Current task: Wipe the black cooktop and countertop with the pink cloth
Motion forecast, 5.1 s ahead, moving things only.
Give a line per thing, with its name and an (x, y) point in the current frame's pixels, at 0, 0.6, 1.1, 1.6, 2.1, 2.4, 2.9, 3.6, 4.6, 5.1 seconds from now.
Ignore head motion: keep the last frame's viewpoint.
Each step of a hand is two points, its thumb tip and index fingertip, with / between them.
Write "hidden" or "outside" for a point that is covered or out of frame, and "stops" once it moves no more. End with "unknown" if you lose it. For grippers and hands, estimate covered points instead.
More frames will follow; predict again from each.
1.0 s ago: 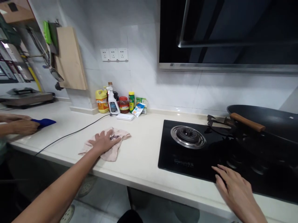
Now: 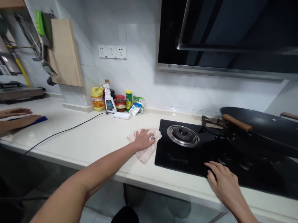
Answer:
pink cloth: (145, 144) (140, 162) (141, 166) (140, 166) (142, 168) (158, 159) (184, 165) (176, 172) (198, 170) (193, 170)
left hand: (155, 141)/(154, 137) (148, 163)/(151, 159) (147, 170)/(151, 165) (148, 171)/(152, 166) (147, 172)/(151, 167) (164, 152)/(167, 148) (205, 169)/(203, 161) (184, 184)/(193, 180) (226, 184)/(214, 162) (206, 181)/(207, 170)
right hand: (211, 172)/(205, 165) (211, 171)/(205, 164) (211, 170)/(205, 163) (211, 170)/(205, 163) (211, 170)/(205, 163) (212, 169)/(207, 164) (219, 165)/(214, 159) (243, 170)/(229, 163) (239, 170)/(228, 168) (232, 169)/(225, 166)

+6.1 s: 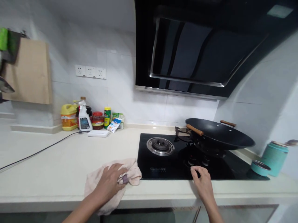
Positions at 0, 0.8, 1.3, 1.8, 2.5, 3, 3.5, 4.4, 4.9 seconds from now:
pink cloth: (113, 181) (84, 188) (29, 188) (93, 179) (147, 180) (130, 187) (147, 190) (176, 194) outside
left hand: (121, 181)/(128, 172) (97, 184)/(100, 172) (57, 173)/(48, 166) (108, 170)/(106, 165) (162, 187)/(161, 178) (144, 194)/(143, 183) unknown
right hand: (191, 169)/(190, 170) (190, 172)/(190, 172) (190, 172)/(190, 172) (189, 172)/(188, 172) (187, 172)/(187, 172) (188, 173)/(189, 172) (189, 171)/(189, 173) (198, 219)/(202, 208) outside

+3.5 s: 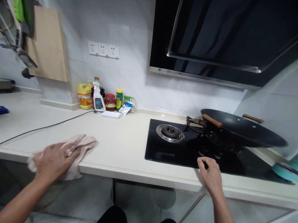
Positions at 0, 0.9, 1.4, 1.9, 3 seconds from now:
pink cloth: (155, 168) (182, 176) outside outside (181, 170)
right hand: (199, 159)/(198, 160) (203, 200)/(207, 192) (246, 220)/(225, 208) outside (172, 155)/(175, 146)

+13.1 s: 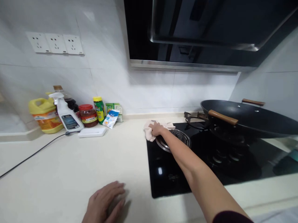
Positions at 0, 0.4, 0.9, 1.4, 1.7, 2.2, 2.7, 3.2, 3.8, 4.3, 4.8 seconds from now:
pink cloth: (155, 129) (153, 146) (186, 162) (177, 166) (159, 158) (155, 199) (212, 197) (200, 126) (182, 167) (209, 180) (275, 166)
left hand: (120, 204)/(124, 192) (122, 201)/(124, 191) (122, 201)/(124, 191) (123, 201)/(125, 192) (123, 200)/(124, 190) (123, 198)/(122, 187) (123, 197)/(122, 187) (121, 196)/(122, 188) (124, 199)/(123, 188) (125, 197)/(123, 187) (125, 195)/(122, 184)
right hand: (151, 134)/(148, 128) (155, 155)/(147, 145) (183, 171)/(183, 156) (165, 171)/(169, 159) (149, 164)/(150, 152) (154, 222)/(152, 199) (213, 201)/(209, 178) (197, 124)/(199, 115) (173, 171)/(178, 160) (207, 185)/(204, 173) (283, 169)/(286, 164)

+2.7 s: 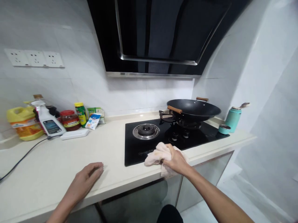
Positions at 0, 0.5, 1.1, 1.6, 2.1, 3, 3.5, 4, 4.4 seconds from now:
pink cloth: (163, 159) (162, 118) (148, 146) (165, 151) (207, 138) (113, 168) (141, 155) (161, 154) (196, 143)
right hand: (163, 160)/(162, 149) (160, 117)/(162, 111) (141, 149)/(146, 144) (163, 154)/(162, 148) (209, 138)/(212, 136) (116, 160)/(121, 159) (146, 135)/(147, 130) (153, 154)/(155, 147) (196, 136)/(194, 130)

